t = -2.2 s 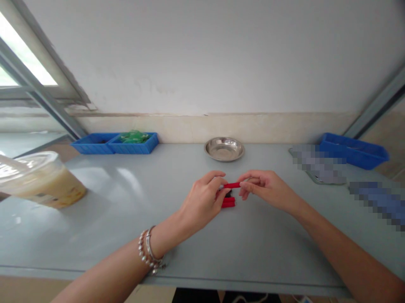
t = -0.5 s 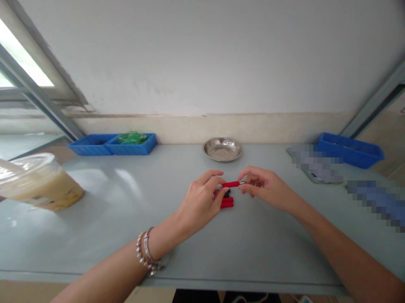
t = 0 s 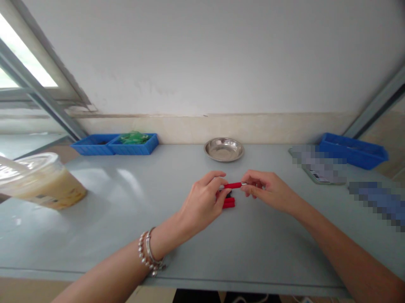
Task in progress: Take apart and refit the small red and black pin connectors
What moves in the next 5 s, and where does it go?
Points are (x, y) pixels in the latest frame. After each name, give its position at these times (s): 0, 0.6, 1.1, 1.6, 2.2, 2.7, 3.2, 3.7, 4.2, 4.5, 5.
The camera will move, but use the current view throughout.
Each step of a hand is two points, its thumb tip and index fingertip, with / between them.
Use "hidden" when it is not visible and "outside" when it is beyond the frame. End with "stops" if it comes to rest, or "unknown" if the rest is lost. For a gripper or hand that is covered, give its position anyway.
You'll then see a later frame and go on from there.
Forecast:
red connector barrel: (234, 185) (234, 186) (237, 196) (243, 222) (237, 218) (237, 217) (234, 213) stops
red connector barrel: (228, 205) (228, 205) (228, 205) (228, 205) (228, 205) (227, 206) (230, 195) (233, 199) (235, 196) (233, 191) (232, 188)
small silver metal tip: hidden hidden hidden (250, 186) (250, 186) (250, 186) (250, 186) (250, 187) (249, 187) (248, 187) (242, 184)
left hand: (227, 189)/(228, 187) (229, 192)/(229, 189) (231, 202)/(232, 198) (238, 213)/(231, 210) (228, 211)/(226, 207) (225, 210)/(220, 206) (228, 200)/(225, 197) (233, 203)/(228, 199) (232, 202)/(231, 197) (231, 198)/(231, 193) (231, 193)/(230, 191)
right hand: (241, 188)/(242, 190) (241, 191)/(242, 191) (242, 198)/(249, 201) (252, 225)/(258, 225) (247, 223)/(247, 217) (247, 222)/(249, 219) (241, 214)/(244, 207) (254, 190)/(254, 186) (251, 190)/(251, 190) (247, 188)/(248, 190) (241, 185)/(241, 184)

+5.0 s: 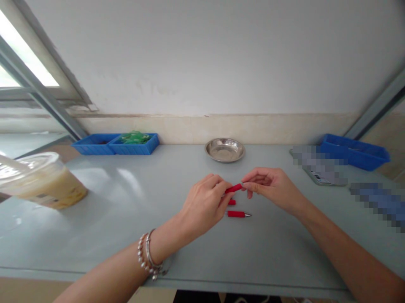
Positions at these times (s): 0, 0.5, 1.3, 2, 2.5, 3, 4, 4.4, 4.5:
red connector barrel: (234, 189) (233, 190) (233, 189) (235, 190) (232, 190) (235, 193) (247, 218) stops
red connector barrel: (231, 202) (231, 202) (231, 202) (231, 202) (231, 202) (231, 202) (230, 192) (234, 188) (234, 189)
small silver metal tip: (244, 185) (244, 186) (243, 185) hidden hidden (245, 190) (258, 215) stops
right hand: (243, 186)/(243, 184) (241, 193)/(240, 187) (240, 190)/(237, 182) (241, 185)/(242, 195) (238, 189)/(242, 195) (239, 196)/(236, 195) (247, 193)/(246, 184) (254, 183)/(255, 179) (254, 184)/(254, 182)

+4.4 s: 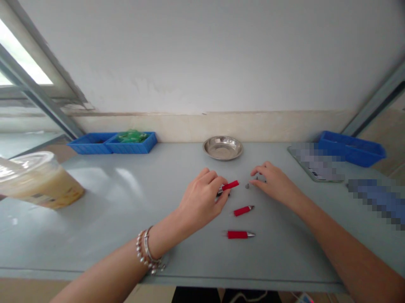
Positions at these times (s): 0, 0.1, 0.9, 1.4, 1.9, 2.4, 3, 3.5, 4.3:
red connector barrel: (231, 185) (231, 186) (231, 186) (231, 187) (229, 185) (230, 186) (230, 185) (231, 187) (230, 201)
small silver metal tip: (256, 177) (256, 177) (251, 177) (240, 185) (239, 185) (239, 184) (239, 184) (240, 190) (241, 201)
left hand: (228, 191)/(226, 188) (229, 191)/(227, 189) (228, 191)/(227, 187) (226, 192)/(227, 189) (227, 191)/(227, 188) (228, 190)/(226, 188) (228, 190)/(226, 187) (229, 191)/(228, 189) (230, 202)/(227, 196)
right hand: (252, 181)/(252, 176) (252, 181)/(251, 179) (255, 183)/(250, 180) (239, 187)/(241, 182) (236, 187)/(236, 184) (236, 183)/(237, 188) (238, 185)/(239, 188) (239, 185)/(242, 192) (245, 213)/(250, 211)

